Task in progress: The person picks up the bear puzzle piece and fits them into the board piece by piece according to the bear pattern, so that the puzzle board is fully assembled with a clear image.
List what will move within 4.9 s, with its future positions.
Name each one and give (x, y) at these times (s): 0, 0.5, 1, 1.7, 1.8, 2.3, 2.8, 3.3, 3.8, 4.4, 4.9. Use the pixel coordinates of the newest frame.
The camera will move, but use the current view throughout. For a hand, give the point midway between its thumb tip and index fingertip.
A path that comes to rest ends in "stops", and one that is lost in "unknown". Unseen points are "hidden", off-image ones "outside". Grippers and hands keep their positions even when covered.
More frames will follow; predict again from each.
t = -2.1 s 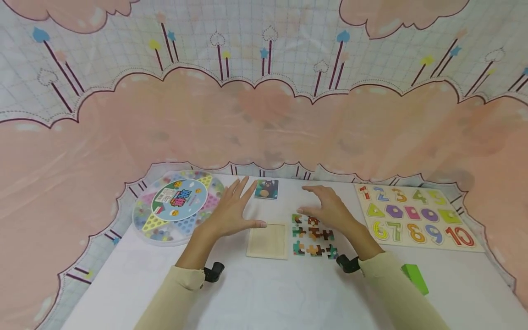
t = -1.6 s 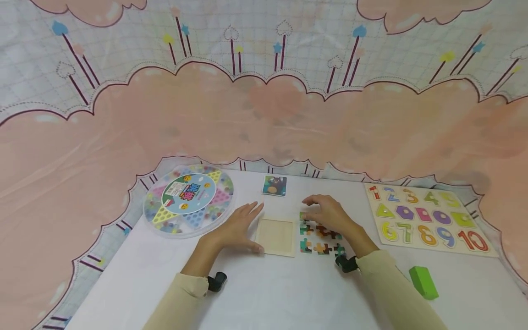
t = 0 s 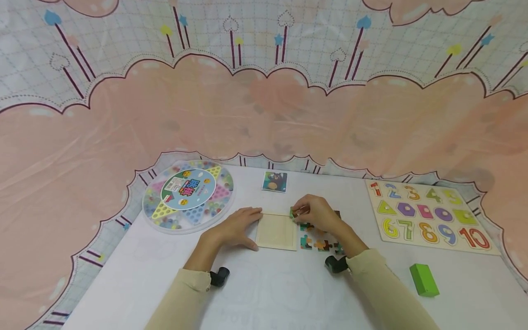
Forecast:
light green corner puzzle piece: (294, 214) (278, 219) (270, 220) stops
right hand: (288, 216) (273, 220) (266, 222) (264, 218) (264, 218) (263, 213) (275, 209) (310, 207) (316, 212) stops

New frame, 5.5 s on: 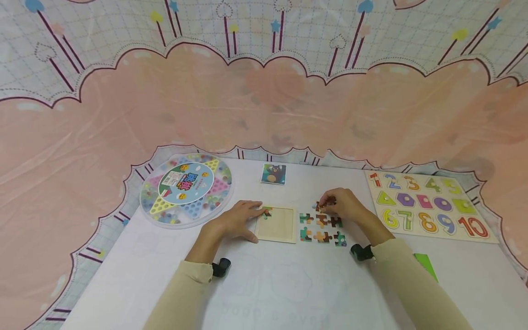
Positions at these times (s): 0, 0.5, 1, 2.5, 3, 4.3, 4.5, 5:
bear face puzzle piece: (320, 206) (314, 197) (292, 207) (274, 213) stops
right hand: (316, 207) (307, 199) (285, 209) (271, 214) (271, 214) (311, 199) (322, 200) (330, 205)

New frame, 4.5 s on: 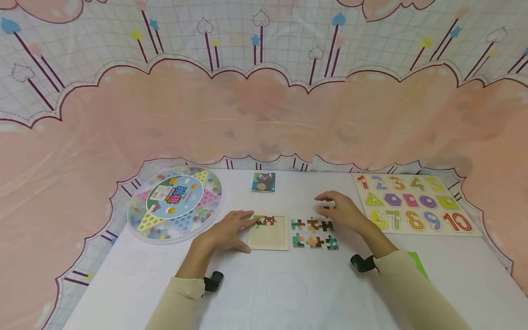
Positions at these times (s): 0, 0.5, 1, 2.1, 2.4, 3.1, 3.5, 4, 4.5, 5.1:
dark corner puzzle piece: (327, 210) (326, 210) (326, 210) (323, 206) (310, 208) (282, 217) stops
right hand: (311, 204) (319, 208) (320, 211) (316, 208) (302, 210) (275, 219) (270, 221) stops

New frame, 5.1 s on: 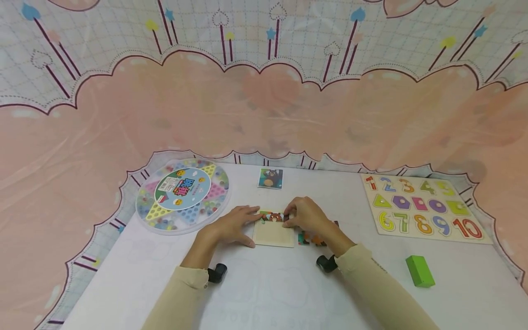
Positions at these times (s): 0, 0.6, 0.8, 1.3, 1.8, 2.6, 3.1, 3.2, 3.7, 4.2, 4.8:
teal green edge puzzle piece: (302, 222) (302, 222) (302, 222) (302, 222) (302, 221) (302, 220) (288, 216) (283, 219) (270, 224) (262, 224) (261, 223)
right hand: (277, 221) (284, 215) (287, 212) (295, 218) (296, 222) (297, 220) (284, 216) (280, 218) (266, 225) (258, 226) (259, 227)

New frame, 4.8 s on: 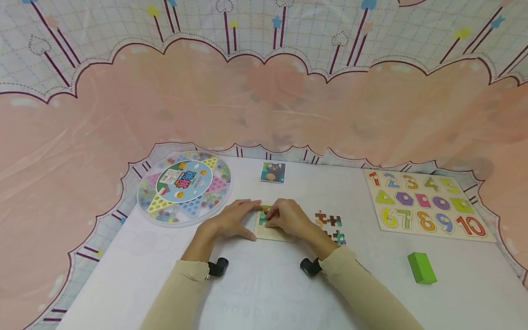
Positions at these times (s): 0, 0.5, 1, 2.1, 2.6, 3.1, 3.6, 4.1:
right hand: (261, 222) (261, 222) (261, 222) (299, 198) (315, 214) (314, 218) stops

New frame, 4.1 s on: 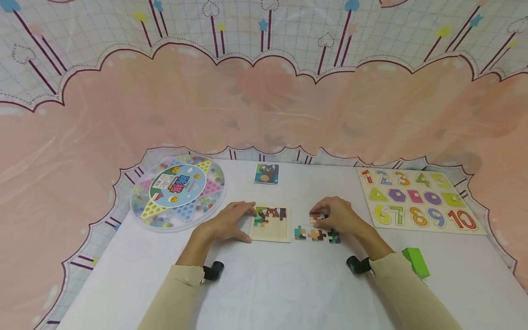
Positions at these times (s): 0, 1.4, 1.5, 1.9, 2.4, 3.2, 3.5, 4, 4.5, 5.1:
brown bear body puzzle piece: (316, 217) (284, 209) (279, 211) (270, 216) (267, 218) stops
right hand: (306, 219) (275, 210) (271, 212) (263, 219) (261, 222) (264, 223) (264, 224) (268, 219) (304, 209) (321, 214)

